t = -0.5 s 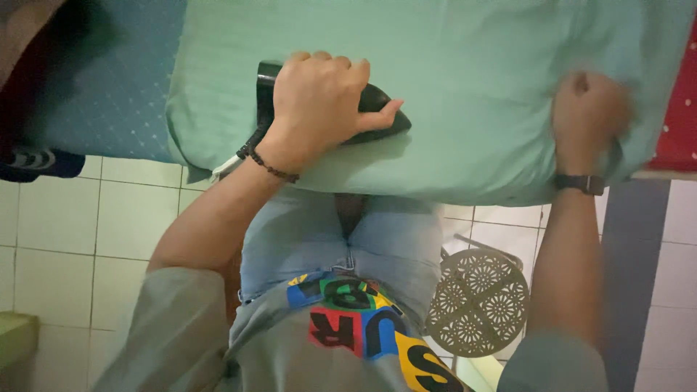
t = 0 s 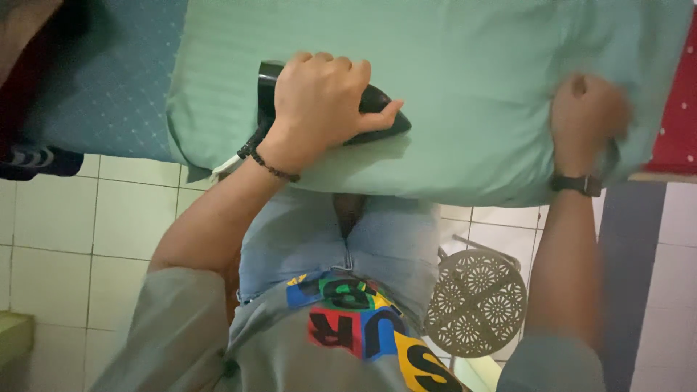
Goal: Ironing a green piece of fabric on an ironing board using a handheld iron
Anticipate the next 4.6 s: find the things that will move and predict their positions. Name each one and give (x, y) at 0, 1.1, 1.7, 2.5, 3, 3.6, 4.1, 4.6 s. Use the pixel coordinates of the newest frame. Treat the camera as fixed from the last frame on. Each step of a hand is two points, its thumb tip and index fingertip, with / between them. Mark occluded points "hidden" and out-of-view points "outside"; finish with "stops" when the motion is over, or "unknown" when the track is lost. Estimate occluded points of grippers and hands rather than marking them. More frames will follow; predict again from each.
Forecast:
black handheld iron: (331, 106) (461, 126) (298, 105) stops
left hand: (401, 103)/(345, 94) (536, 144)/(498, 135) (365, 89)/(304, 99) stops

